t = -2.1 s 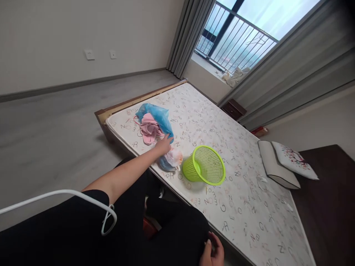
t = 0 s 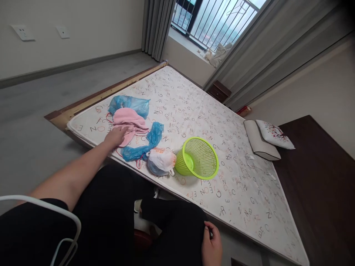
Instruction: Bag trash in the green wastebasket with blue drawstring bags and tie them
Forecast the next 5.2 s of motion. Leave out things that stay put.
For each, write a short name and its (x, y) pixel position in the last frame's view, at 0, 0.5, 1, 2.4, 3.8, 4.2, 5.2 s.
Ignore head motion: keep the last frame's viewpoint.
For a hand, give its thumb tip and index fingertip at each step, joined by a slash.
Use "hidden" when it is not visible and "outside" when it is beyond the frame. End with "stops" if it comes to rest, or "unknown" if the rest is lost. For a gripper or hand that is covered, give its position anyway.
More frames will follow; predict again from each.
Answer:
filled blue drawstring bag: (130, 105) (130, 105) (125, 113) (144, 140) (170, 262) outside outside
pink towel: (129, 124) (74, 107) (76, 106) (88, 137) stops
left hand: (125, 137)/(128, 127) (65, 109)/(65, 102) (112, 122)/(104, 116) (135, 111)/(137, 117) outside/(170, 220) outside/(184, 256) outside
right hand: (207, 225)/(205, 223) (207, 223)/(204, 221) (207, 223)/(204, 221) (186, 217)/(181, 210) outside/(220, 263) outside outside

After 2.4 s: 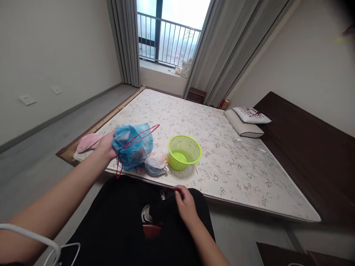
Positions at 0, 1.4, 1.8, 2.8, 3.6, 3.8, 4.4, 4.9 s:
filled blue drawstring bag: (133, 146) (167, 261) (165, 263) (154, 252) (157, 246) (154, 263) outside (152, 263)
left hand: (121, 127)/(123, 131) (159, 203)/(152, 180) (160, 221)/(159, 190) (158, 227)/(160, 225) (161, 238)/(156, 239) (158, 232)/(156, 236) (163, 237)/(162, 224) (161, 237)/(160, 237)
right hand: (176, 192)/(173, 189) (181, 201)/(184, 193) (162, 214)/(165, 213) (168, 230)/(167, 232) (175, 231)/(174, 234) (180, 225)/(180, 228) (176, 229)/(170, 229) (173, 235)/(167, 225)

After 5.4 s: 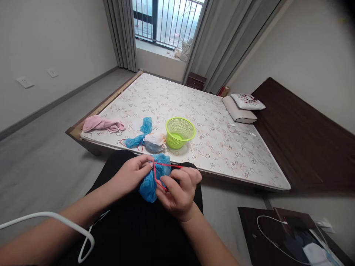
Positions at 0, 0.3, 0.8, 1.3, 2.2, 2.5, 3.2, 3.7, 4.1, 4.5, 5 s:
filled blue drawstring bag: (153, 178) (153, 178) (155, 175) (155, 167) (155, 171) (157, 171) (154, 170) (154, 171) (152, 173) (154, 170) (152, 167)
left hand: (157, 164)/(156, 165) (155, 163)/(151, 165) (158, 167)/(154, 170) (163, 168)/(160, 167) (163, 171)/(161, 168) (161, 165)/(160, 167) (160, 168)/(158, 170) (162, 172)/(162, 174) (162, 171)/(159, 179) (163, 172)/(161, 172) (162, 170)/(162, 172)
right hand: (159, 182)/(160, 182) (186, 156)/(183, 166) (193, 158)/(183, 169) (163, 171)/(166, 169) (166, 171)/(163, 171) (166, 171)/(163, 171) (165, 170)/(158, 169) (168, 173)/(164, 176) (166, 176)/(161, 176) (170, 173)/(168, 175) (164, 171)/(164, 169)

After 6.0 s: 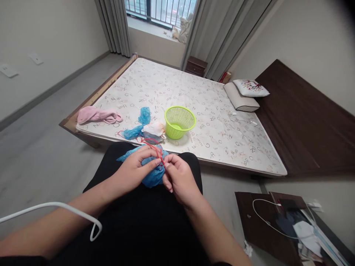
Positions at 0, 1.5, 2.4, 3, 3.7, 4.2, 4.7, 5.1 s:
left hand: (161, 159)/(161, 162) (159, 161)/(164, 161) (158, 162)/(160, 162) (157, 162)/(159, 163) (157, 160)/(158, 161) (156, 159)/(156, 159) (155, 159)/(155, 160) (151, 156)/(151, 157)
right hand: (163, 162)/(163, 165) (166, 164)/(162, 164) (165, 163)/(162, 160) (165, 163)/(163, 162) (167, 161)/(164, 163) (167, 162)/(164, 163) (162, 163)/(166, 157) (171, 165)/(167, 165)

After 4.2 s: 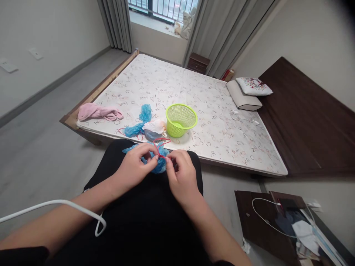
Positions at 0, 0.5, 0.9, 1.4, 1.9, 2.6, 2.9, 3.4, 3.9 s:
left hand: (157, 157)/(158, 157) (156, 157)/(156, 158) (152, 154)/(152, 155) (151, 153)/(150, 153) (152, 154)/(151, 155) (153, 155)/(151, 155) (156, 156)/(155, 157) (163, 166)/(164, 166) (163, 159)/(159, 158)
right hand: (168, 160)/(165, 161) (163, 161)/(167, 155) (172, 163)/(168, 163) (184, 156)/(180, 165) (171, 157)/(174, 153) (195, 153)/(194, 161) (201, 150)/(199, 154) (204, 147)/(202, 149) (163, 166)/(168, 165)

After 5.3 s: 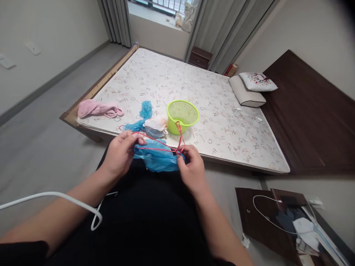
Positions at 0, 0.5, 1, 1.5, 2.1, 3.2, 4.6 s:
left hand: (140, 134)/(134, 144) (131, 129)/(145, 128) (148, 177)/(151, 174) (106, 117)/(113, 115) (131, 132)/(125, 113) (122, 124)/(133, 131) (156, 148)/(158, 145)
right hand: (180, 156)/(177, 151) (183, 154)/(180, 150) (190, 147)/(192, 144) (188, 149)/(188, 145) (192, 152)/(196, 142) (207, 141)/(197, 139) (161, 194)/(154, 189)

